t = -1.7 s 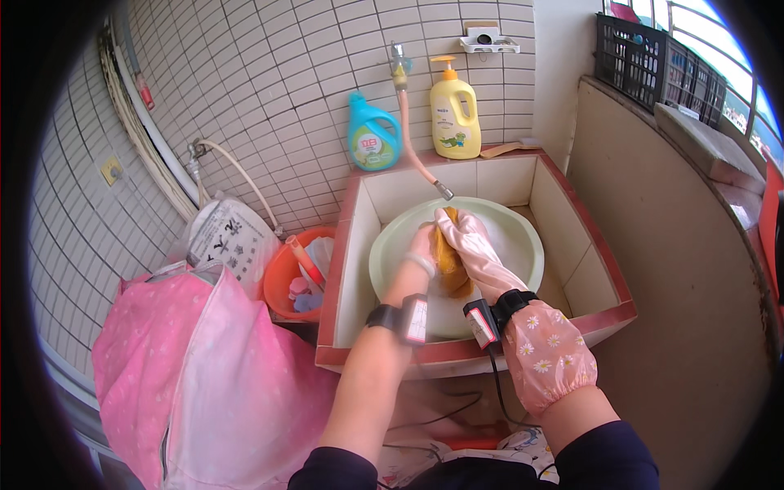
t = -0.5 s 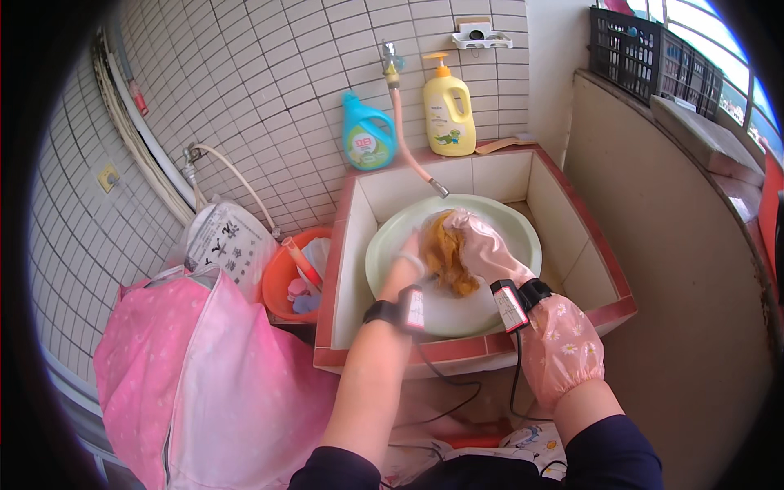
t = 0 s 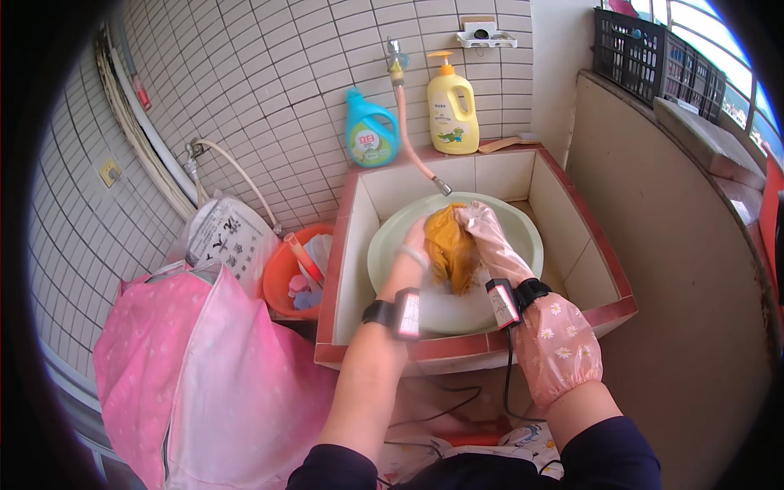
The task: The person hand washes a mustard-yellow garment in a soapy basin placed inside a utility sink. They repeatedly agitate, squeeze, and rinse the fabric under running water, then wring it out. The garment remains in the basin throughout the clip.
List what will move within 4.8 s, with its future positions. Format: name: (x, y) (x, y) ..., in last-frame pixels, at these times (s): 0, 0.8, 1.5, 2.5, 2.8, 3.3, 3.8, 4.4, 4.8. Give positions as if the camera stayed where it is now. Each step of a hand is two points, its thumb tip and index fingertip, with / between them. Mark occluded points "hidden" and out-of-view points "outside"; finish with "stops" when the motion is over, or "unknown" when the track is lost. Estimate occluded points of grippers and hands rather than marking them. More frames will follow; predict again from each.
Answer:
mustard-yellow garment: (450, 247) (451, 268) (446, 238) (455, 246) (464, 242) (451, 268) (467, 224) (450, 255) (447, 264)
left hand: (431, 210)/(445, 209) (442, 267)/(432, 269) (424, 216)/(445, 218) (440, 209)/(443, 216) (459, 255)/(447, 258) (449, 282)/(437, 275) (463, 278)/(457, 268) (422, 237)/(412, 232) (435, 259)/(430, 262)
right hand: (455, 216)/(454, 212) (460, 272)/(457, 270) (449, 200)/(440, 190) (462, 219)/(456, 213) (472, 217)/(474, 201) (470, 270)/(469, 261) (475, 173)/(471, 170) (473, 233)/(466, 219) (469, 276)/(463, 272)

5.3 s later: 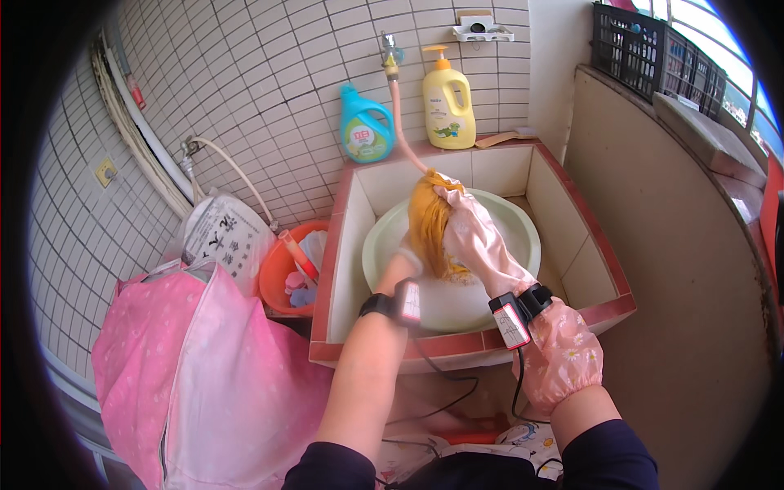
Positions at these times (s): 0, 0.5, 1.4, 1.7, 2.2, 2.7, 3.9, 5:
mustard-yellow garment: (430, 224) (446, 250) (453, 251) (426, 242) (450, 251) (455, 245) (453, 252) (433, 245)
left hand: (418, 212)/(430, 218) (427, 206)/(441, 209) (411, 225)/(421, 243) (408, 210)/(427, 213) (409, 200)/(433, 204) (417, 200)/(434, 213) (419, 222)/(416, 224) (420, 209)/(430, 210)
right hand: (446, 208)/(439, 193) (437, 205)/(446, 212) (451, 228)/(444, 226) (418, 212)/(410, 204) (457, 223)/(469, 226) (440, 222)/(446, 211) (472, 220)/(470, 204) (405, 225)/(421, 212)

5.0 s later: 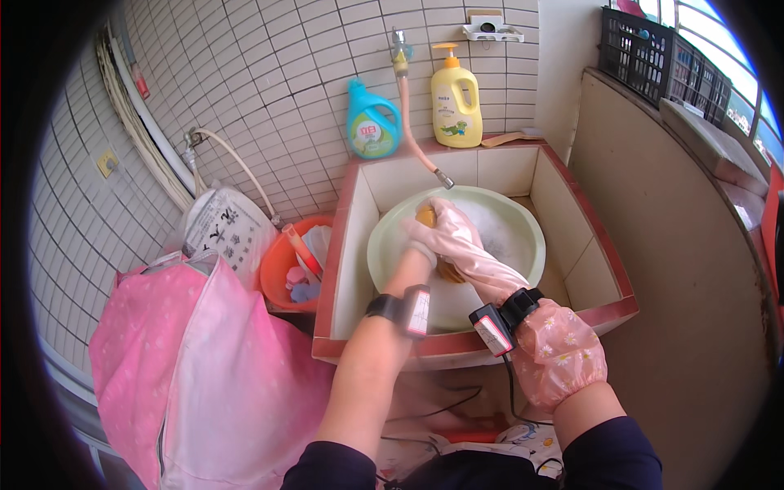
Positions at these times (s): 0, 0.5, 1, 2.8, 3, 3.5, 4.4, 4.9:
mustard-yellow garment: (437, 243) (457, 248) (448, 262) (452, 265) (465, 257) (434, 240) (447, 246) (447, 250)
left hand: (425, 207)/(434, 208) (434, 208)/(443, 218) (433, 218)/(435, 232) (423, 256)/(413, 254) (420, 234)/(410, 233) (405, 208)/(417, 206) (419, 189)/(421, 190) (434, 201)/(434, 207)
right hand: (411, 222)/(427, 210) (470, 218)/(485, 218) (457, 258)/(465, 252) (470, 261)/(464, 250) (473, 231)/(471, 227) (443, 212)/(429, 208) (454, 233)/(454, 229) (468, 178)/(465, 187)

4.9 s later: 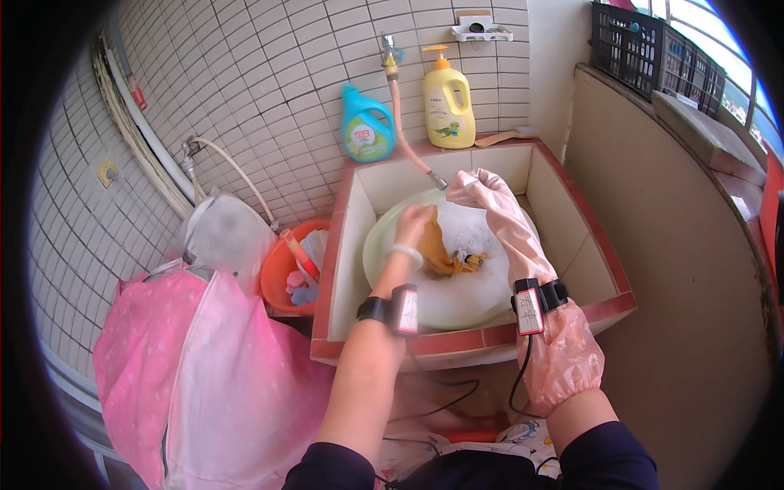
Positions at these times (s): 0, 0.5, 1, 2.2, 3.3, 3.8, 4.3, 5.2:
mustard-yellow garment: (443, 251) (449, 233) (452, 225) (444, 248) (431, 238) (443, 239) (439, 254) (450, 243)
left hand: (429, 202)/(429, 209) (421, 195)/(437, 203) (416, 201)/(423, 202) (431, 226)/(424, 226) (419, 205)/(434, 206) (418, 223)/(415, 224) (424, 228)/(426, 235) (427, 211)/(438, 212)
right hand: (460, 179)/(458, 187) (447, 203)/(445, 194) (491, 176)/(489, 178) (459, 248)/(455, 235) (409, 212)/(426, 205) (467, 222)/(475, 219) (456, 240)/(457, 239) (468, 207)/(476, 207)

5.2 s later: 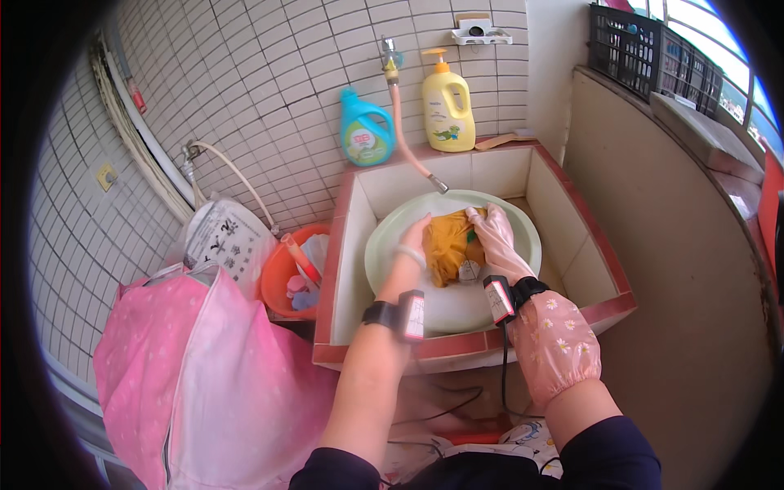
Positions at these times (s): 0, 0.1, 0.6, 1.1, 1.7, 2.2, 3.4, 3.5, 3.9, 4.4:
mustard-yellow garment: (451, 246) (449, 250) (446, 260) (430, 244) (451, 248) (452, 241) (400, 263) (404, 270) (478, 275) (427, 235)
left hand: (427, 214)/(438, 215) (422, 222)/(431, 223) (423, 232)/(425, 239) (422, 204)/(433, 206) (421, 202)/(437, 208) (439, 208)/(437, 207) (390, 260)/(393, 246) (393, 267)/(397, 253) (464, 283)/(465, 266) (399, 195)/(392, 181)
right hand: (469, 210)/(477, 210) (474, 224)/(475, 214) (458, 250)/(459, 248) (407, 225)/(419, 216) (458, 221)/(460, 210) (451, 209)/(451, 202) (419, 278)/(410, 278) (430, 281)/(422, 281) (503, 258)/(504, 255) (434, 221)/(433, 223)

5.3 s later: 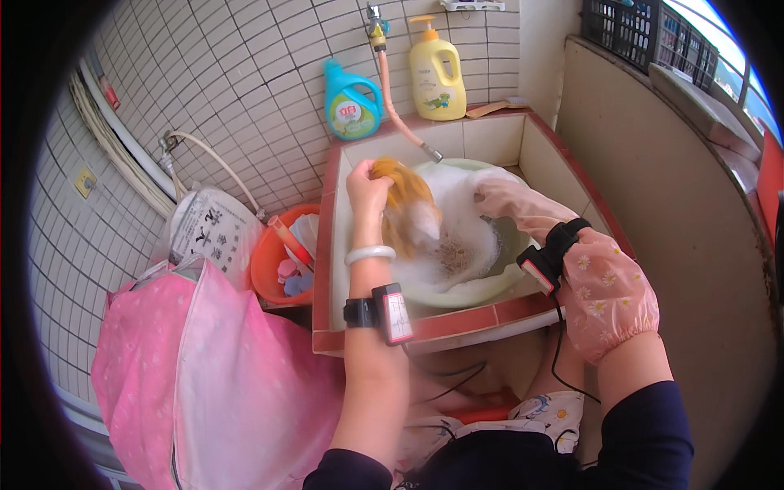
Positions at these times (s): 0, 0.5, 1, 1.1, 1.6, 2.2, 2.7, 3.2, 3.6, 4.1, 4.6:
mustard-yellow garment: (405, 206) (405, 203) (407, 186) (407, 184) (414, 189) (436, 195) (426, 193) (448, 224) (446, 223) (442, 252) (424, 217)
left hand: (390, 179)/(386, 164) (389, 172)/(384, 158) (385, 161)/(375, 151) (387, 159)/(377, 148) (398, 164)/(389, 153) (433, 198)/(411, 195) (398, 173)/(399, 171) (432, 178)/(449, 180) (417, 203)/(413, 192) (435, 253)/(431, 254) (423, 188)/(429, 186)
right hand: (474, 213)/(478, 211) (501, 280)/(493, 280) (467, 242)/(446, 235) (469, 232)/(449, 221) (467, 216)/(446, 201) (473, 182)/(469, 186) (456, 175)/(456, 171) (435, 171)/(440, 175) (461, 186)/(463, 185) (460, 244)/(458, 243) (438, 188)/(429, 182)

